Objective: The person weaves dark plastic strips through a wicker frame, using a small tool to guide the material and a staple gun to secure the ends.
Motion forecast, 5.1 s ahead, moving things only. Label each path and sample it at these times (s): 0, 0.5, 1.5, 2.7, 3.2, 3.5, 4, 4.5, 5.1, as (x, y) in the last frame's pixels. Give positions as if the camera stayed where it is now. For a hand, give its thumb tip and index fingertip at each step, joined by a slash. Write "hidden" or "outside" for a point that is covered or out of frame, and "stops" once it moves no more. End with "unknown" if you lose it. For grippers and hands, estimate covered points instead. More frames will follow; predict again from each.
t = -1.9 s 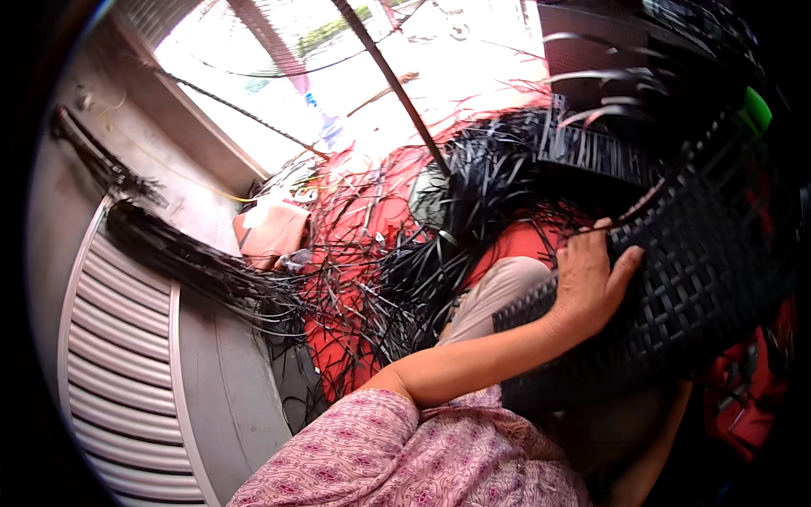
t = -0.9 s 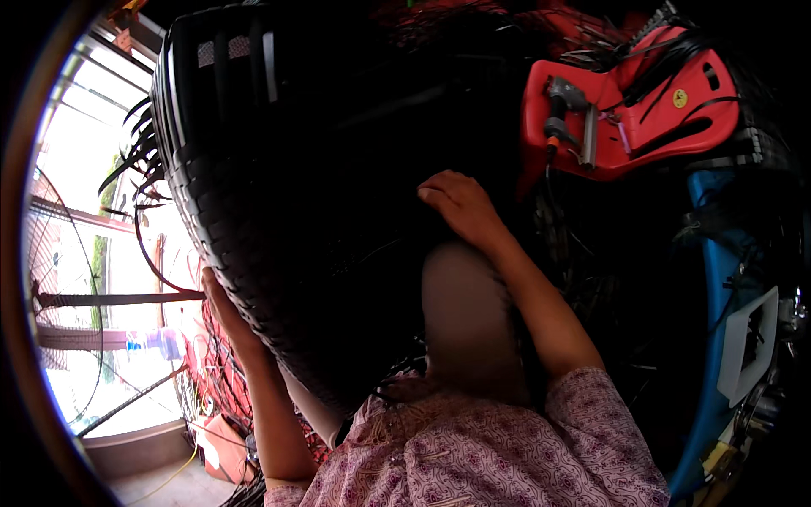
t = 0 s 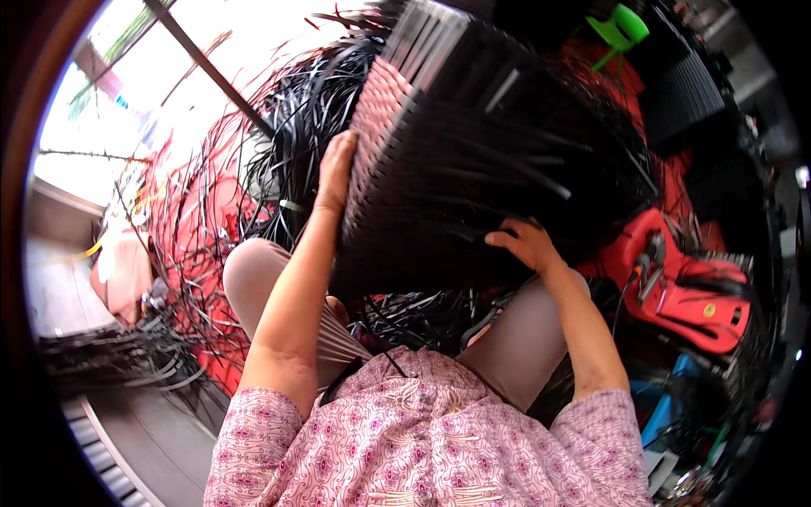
black wicker frame: (475, 171) (471, 191) (473, 155) (465, 164) stops
short dark plastic strip: hidden hidden hidden hidden hidden hidden hidden (404, 148) (407, 186)
left hand: (344, 138)/(353, 134) (356, 181)/(357, 200) (344, 161)/(340, 171) (374, 168)/(364, 173) (333, 115)/(341, 118) (321, 107)/(325, 111) (372, 132)/(372, 130) (373, 135)/(374, 131) (418, 151)/(414, 104)
right hand: (487, 238)/(500, 235) (469, 219)/(492, 228) (459, 160)/(478, 164) outside unknown

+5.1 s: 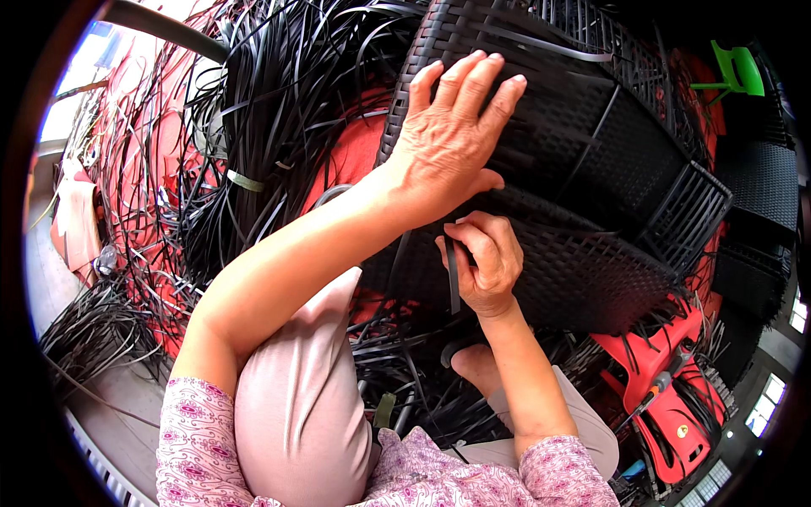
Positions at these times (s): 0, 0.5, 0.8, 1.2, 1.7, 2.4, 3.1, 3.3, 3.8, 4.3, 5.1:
short dark plastic strip: (451, 260) (473, 256) (407, 86) (443, 95) (457, 104) (452, 111) (468, 97) (468, 94) (460, 93) (457, 96) (409, 84)
left hand: (491, 175)/(528, 83) (462, 107)/(504, 49) (433, 94)/(430, 73) (447, 99)/(457, 89) (455, 134)/(443, 115) (451, 126)/(443, 112) (459, 127)/(444, 113) (459, 125)/(449, 112) (456, 126)/(443, 114) (454, 136)/(446, 116) (412, 113)/(406, 97)
right hand: (443, 234)/(454, 226) (449, 229)/(462, 219) (477, 145)/(486, 146) (473, 118)/(480, 117) (480, 115)/(484, 110) (446, 153)/(463, 158) (436, 172)/(455, 173) (441, 169)/(454, 170) (440, 169)/(454, 169) (438, 175)/(454, 162) (664, 440)/(669, 441)

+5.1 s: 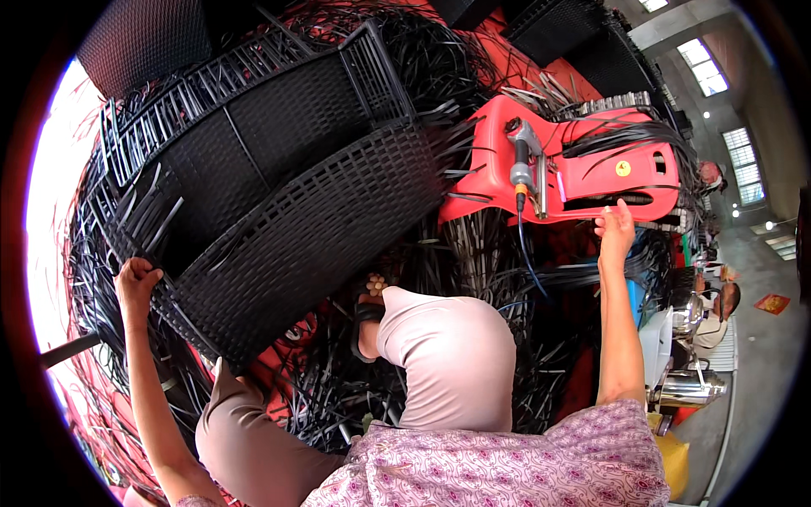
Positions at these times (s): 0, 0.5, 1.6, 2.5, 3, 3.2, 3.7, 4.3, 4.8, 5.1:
gray pneumatic staple gun: (526, 158) (535, 158) (151, 317) (159, 325) (160, 323) (160, 324) (157, 326) (153, 330) (164, 321) (159, 313)
short dark plastic strip: (142, 266) (148, 264) (156, 241) stops
left hand: (156, 275)/(147, 272) (166, 271)/(155, 271) (173, 263)/(162, 263) (176, 262)/(165, 260) (176, 261)/(166, 259) (175, 262)/(165, 260) (175, 261)/(166, 258) (175, 260)/(165, 257) (175, 259)/(165, 256) (172, 260)/(163, 262)
right hand: (606, 207)/(617, 200) (529, 161)/(548, 148) (232, 331)/(235, 322) (215, 335)/(221, 331) (218, 335)/(221, 330) (217, 335)/(221, 331) (212, 335)/(218, 330) (206, 335)/(213, 333) (208, 330)/(208, 297) (216, 312)/(225, 308)

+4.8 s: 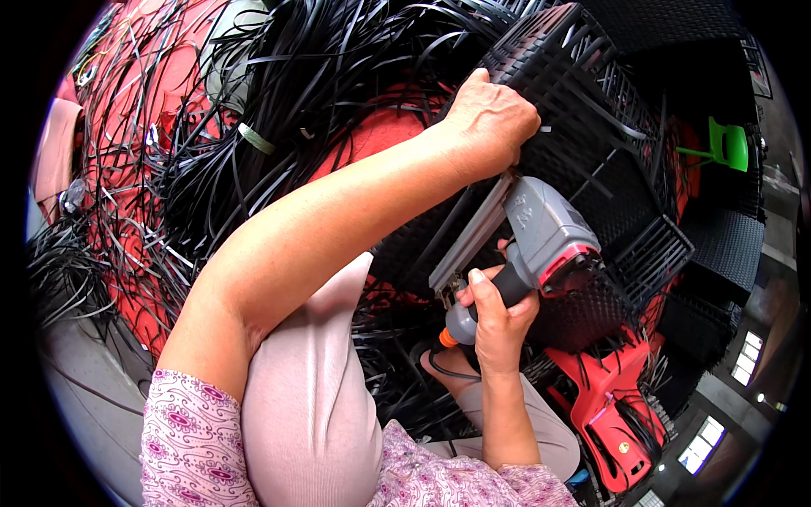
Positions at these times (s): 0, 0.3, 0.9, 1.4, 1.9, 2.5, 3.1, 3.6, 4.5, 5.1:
gray pneumatic staple gun: (522, 253) (560, 271) (661, 389) (625, 375) (621, 385) stops
pink-handled snips: hidden hidden hidden hidden hidden hidden (632, 427) (605, 306) (535, 230) (519, 188)
short dark plastic strip: (542, 129) (535, 126) (495, 127) (470, 139) (477, 159) (486, 163) (513, 117) (496, 109) (462, 95) (474, 103)
left hand: (506, 160)/(506, 142) (506, 157)/(501, 143) (491, 144)/(487, 127) (461, 141)/(474, 138) (447, 193)/(474, 184) (458, 194)/(480, 187) (513, 140)/(494, 138) (575, 380)/(609, 296) (498, 174)/(515, 149) (504, 161)/(502, 153)
right hand: (475, 275)/(499, 243) (529, 300)/(527, 301) (648, 388)/(664, 381) (612, 367)/(611, 376) (588, 399)/(584, 404) (596, 407)/(590, 410) (628, 432)/(626, 438) (593, 342)/(589, 315) (529, 250)/(559, 212) (508, 215)/(547, 173)

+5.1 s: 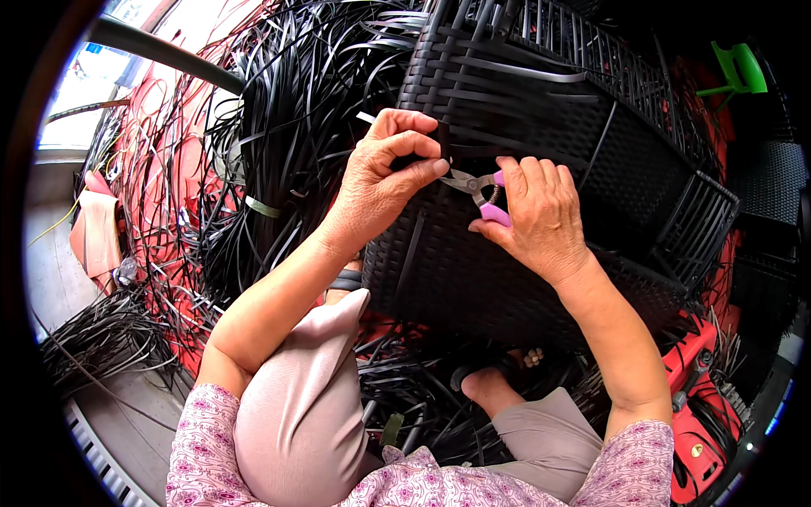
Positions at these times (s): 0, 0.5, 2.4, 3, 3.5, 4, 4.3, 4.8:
pink-handled snips: (482, 193) (472, 198) (559, 478) (652, 453) (685, 421) (673, 423) (666, 424) (666, 424)
left hand: (442, 171)/(434, 164) (444, 165)/(437, 160) (393, 241)/(367, 220) (372, 307)/(373, 310) (370, 315)/(372, 323) (366, 267)/(341, 259) (527, 252)/(532, 210) (542, 256)/(495, 231)
right hand: (482, 225)/(506, 166) (484, 227)/(505, 188) (582, 470)/(586, 459) (674, 446)/(671, 435) (700, 408)/(691, 411) (714, 399)/(717, 383) (556, 371)/(551, 362) (557, 334)/(538, 306)

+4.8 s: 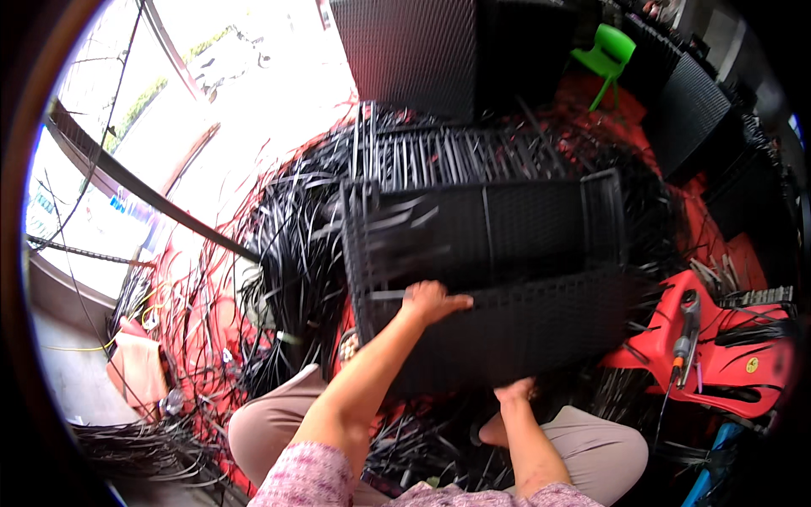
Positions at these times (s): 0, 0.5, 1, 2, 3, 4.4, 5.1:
black wicker frame: (492, 279) (522, 328) (555, 347) (463, 365) (437, 391) stops
long dark plastic strip: (441, 443) (441, 443) (441, 443) (478, 400) (448, 444) (375, 433) (362, 412)
left hand: (471, 304)/(441, 305) (513, 341)/(479, 346) (470, 340)/(489, 342) (386, 377)/(395, 383) outside (224, 476)/(268, 485) (219, 445)/(246, 443)
right hand: (540, 363)/(518, 352) (648, 363)/(627, 344) (614, 333)/(638, 284) (363, 378)/(377, 340) outside unknown

